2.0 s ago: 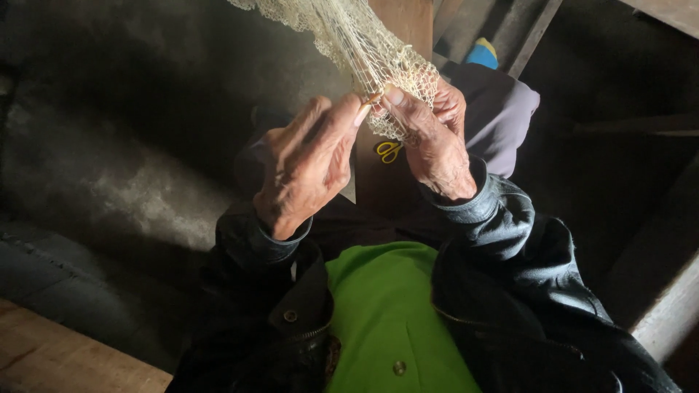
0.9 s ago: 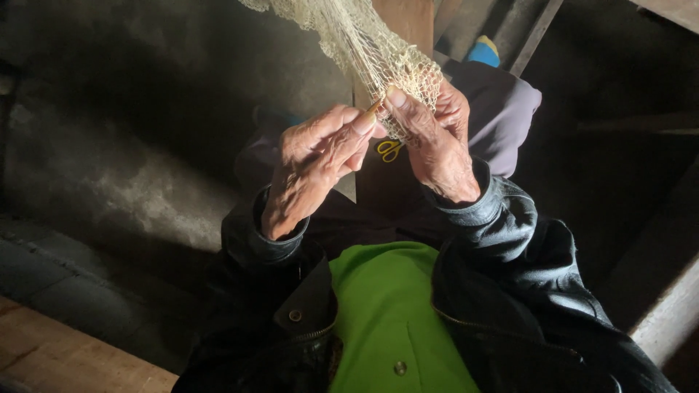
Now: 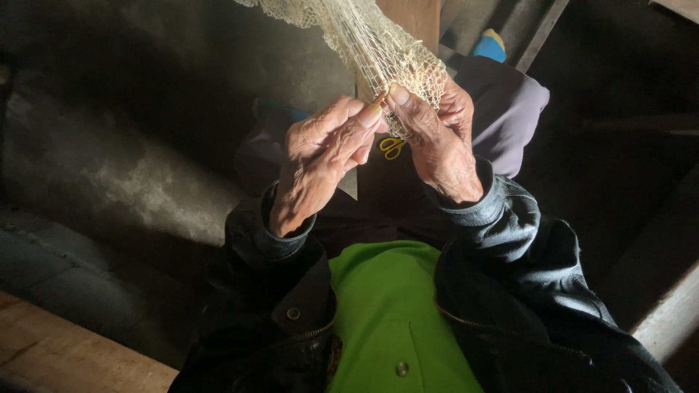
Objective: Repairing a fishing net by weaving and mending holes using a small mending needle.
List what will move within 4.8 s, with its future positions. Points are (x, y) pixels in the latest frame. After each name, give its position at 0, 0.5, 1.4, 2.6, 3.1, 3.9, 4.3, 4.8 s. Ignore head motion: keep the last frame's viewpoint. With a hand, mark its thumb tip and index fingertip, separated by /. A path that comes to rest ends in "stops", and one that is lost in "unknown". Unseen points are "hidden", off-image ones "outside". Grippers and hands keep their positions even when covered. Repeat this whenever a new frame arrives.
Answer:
thin mending needle: (374, 105) (380, 105) (376, 113) (373, 113) (380, 113) (355, 119) (333, 125) (335, 127)
left hand: (375, 119)/(380, 136) (378, 121)/(378, 138) (371, 125)/(385, 125) (371, 124)/(384, 121) (377, 123)/(391, 127) (352, 137)/(370, 140) (334, 136)/(353, 147) (336, 142)/(354, 149)
right hand: (393, 94)/(390, 57) (390, 102)/(385, 70) (392, 97)/(392, 107) (391, 106)/(393, 117) (389, 102)/(392, 119) (423, 94)/(417, 70) (417, 112)/(418, 94) (399, 89)/(399, 81)

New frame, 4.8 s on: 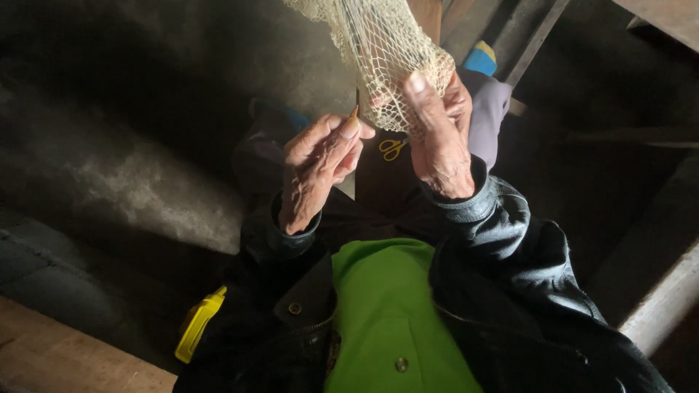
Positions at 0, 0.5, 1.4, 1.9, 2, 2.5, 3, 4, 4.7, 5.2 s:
cream fishing net: (388, 52) (376, 51) (377, 44) (384, 41) (389, 42) (405, 42) (404, 49) (396, 48) (401, 55) (403, 58)
thin mending needle: (353, 116) (373, 104) (377, 97) (384, 95) (386, 96) (386, 99) (386, 103) stops
left hand: (354, 130)/(369, 139) (372, 125)/(380, 123) (376, 108)/(390, 116) (378, 110)/(391, 105) (380, 110)/(392, 108) (380, 114)/(395, 113) (379, 120)/(392, 119) (377, 122)/(394, 116) (378, 123)/(394, 117) (384, 121)/(397, 121)
right hand: (415, 82)/(415, 75) (390, 91)/(394, 89) (397, 83)/(392, 76) (393, 77)/(396, 66) (395, 77)/(401, 67) (397, 81)/(404, 96) (396, 90)/(400, 108) (400, 94)/(404, 102) (399, 96)/(404, 106) (390, 98)/(393, 111)

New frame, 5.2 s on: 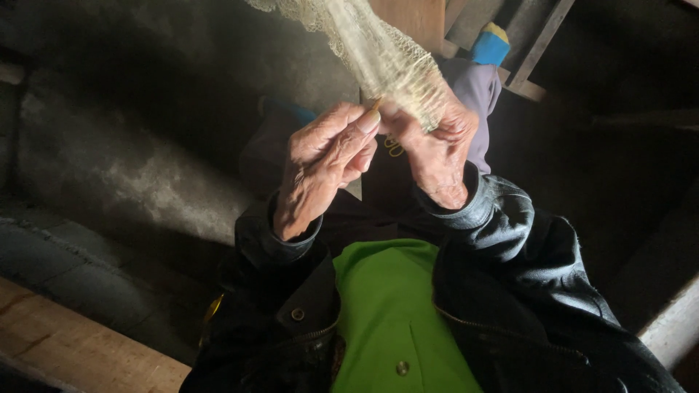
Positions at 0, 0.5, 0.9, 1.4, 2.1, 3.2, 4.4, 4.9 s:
cream fishing net: (383, 57) (385, 54) (386, 56) (388, 62) (380, 65) (380, 61) outside outside
thin mending needle: (375, 108) (372, 110) (372, 109) (372, 112) (372, 116) (371, 115) (282, 145) hidden
left hand: (370, 123)/(385, 122) (367, 127)/(382, 117) (366, 125)/(383, 119) (367, 130)/(384, 119) (365, 127)/(380, 129) (361, 129)/(384, 125) (287, 150)/(288, 144) (278, 165)/(281, 172)
right hand: (372, 100)/(377, 113) (384, 97)/(388, 106) (383, 99)/(387, 107) (374, 102)/(382, 106) (375, 117)/(383, 131) (380, 108)/(389, 108) (477, 59)/(475, 53) (529, 25)/outside

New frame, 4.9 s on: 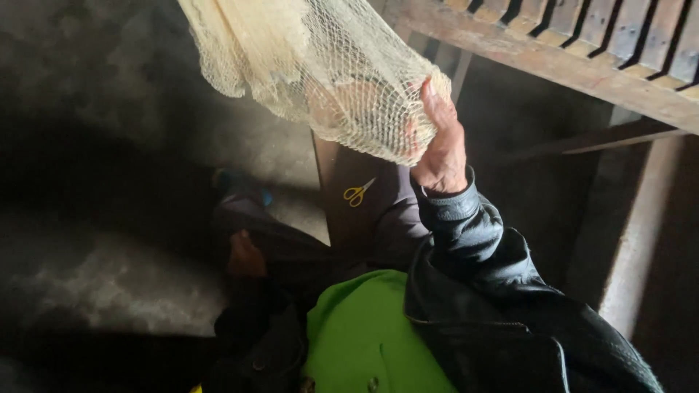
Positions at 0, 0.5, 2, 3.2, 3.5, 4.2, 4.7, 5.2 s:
cream fishing net: (333, 71) (358, 63) (284, 126) (287, 148) (288, 153) (287, 157) (286, 156) (287, 145)
thin mending needle: hidden hidden (247, 231) (226, 237) (220, 243) (214, 250) (214, 248) (216, 243)
left hand: (244, 229)/(246, 236) (262, 218)/(261, 221) (212, 218)/(230, 204) (185, 226)/(210, 217) (176, 235)/(203, 223) (171, 243)/(201, 237) (176, 239)/(201, 237) (185, 226)/(194, 218)
right hand: (434, 83)/(409, 61) (482, 77)/(453, 59) (383, 119)/(366, 117) (369, 128)/(358, 117) (374, 147)/(377, 133) (367, 153)/(367, 153) (370, 147)/(374, 119) (365, 170)/(395, 116)

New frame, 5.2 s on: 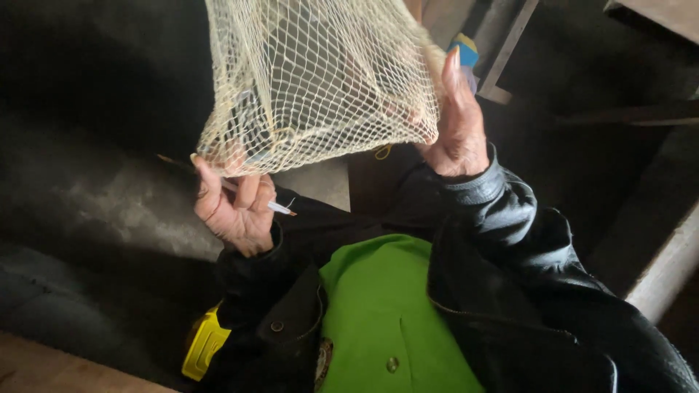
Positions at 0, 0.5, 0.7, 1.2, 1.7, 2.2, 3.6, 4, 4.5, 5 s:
cream fishing net: (317, 82) (283, 61) (267, 56) (269, 58) (291, 71) (301, 79) (290, 57) (296, 58) (304, 76) (287, 92)
thin mending needle: (230, 187) (178, 202) (178, 207) (169, 206) (177, 202) (184, 198) (156, 183) (164, 178) (177, 188) (195, 191)
left hand: (199, 164)/(207, 157) (162, 191)/(157, 206) (129, 197)/(172, 219) (148, 211)/(117, 192) (134, 193)/(148, 220) (141, 186)/(155, 205) (122, 172)/(103, 156) (128, 166)/(114, 150) (128, 167)/(146, 173) (167, 176)/(158, 159)
right hand: (402, 123)/(454, 56) (493, 30)/(404, 15) (461, 47)/(417, 23) (473, 90)/(463, 21) (448, 115)/(464, 49) (431, 135)/(454, 126) (449, 130)/(473, 49) (470, 116)/(467, 40) (479, 94)/(433, 60) (434, 85)/(391, 52)

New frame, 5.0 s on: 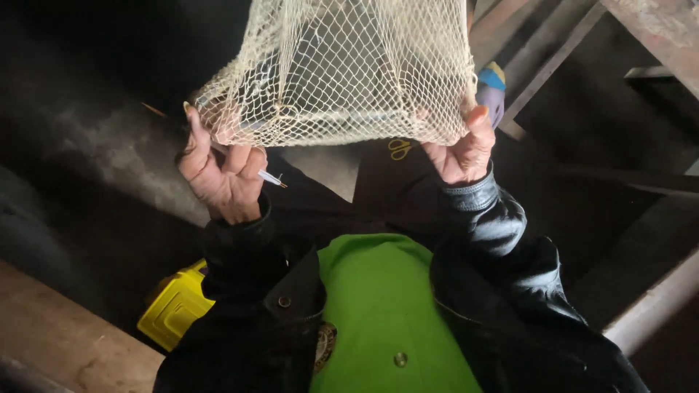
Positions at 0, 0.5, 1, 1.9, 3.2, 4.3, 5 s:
cream fishing net: (344, 71) (347, 76) (343, 79) (385, 48) outside outside (439, 4)
thin mending needle: (218, 147) (226, 142) (227, 143) (272, 127) (360, 122) hidden (391, 145)
left hand: (193, 125)/(192, 105) (204, 120)/(195, 98) (207, 121)/(198, 103) (281, 100)/(279, 98) (451, 93)/(454, 26) (445, 125)/(445, 80) (385, 97)/(459, 61)
right hand: (494, 103)/(458, 59) (464, 105)/(444, 78) (427, 117)/(439, 83) (436, 79)/(467, 32) (479, 35)/(516, 8) (472, 59)/(494, 13) (439, 125)/(535, 67)

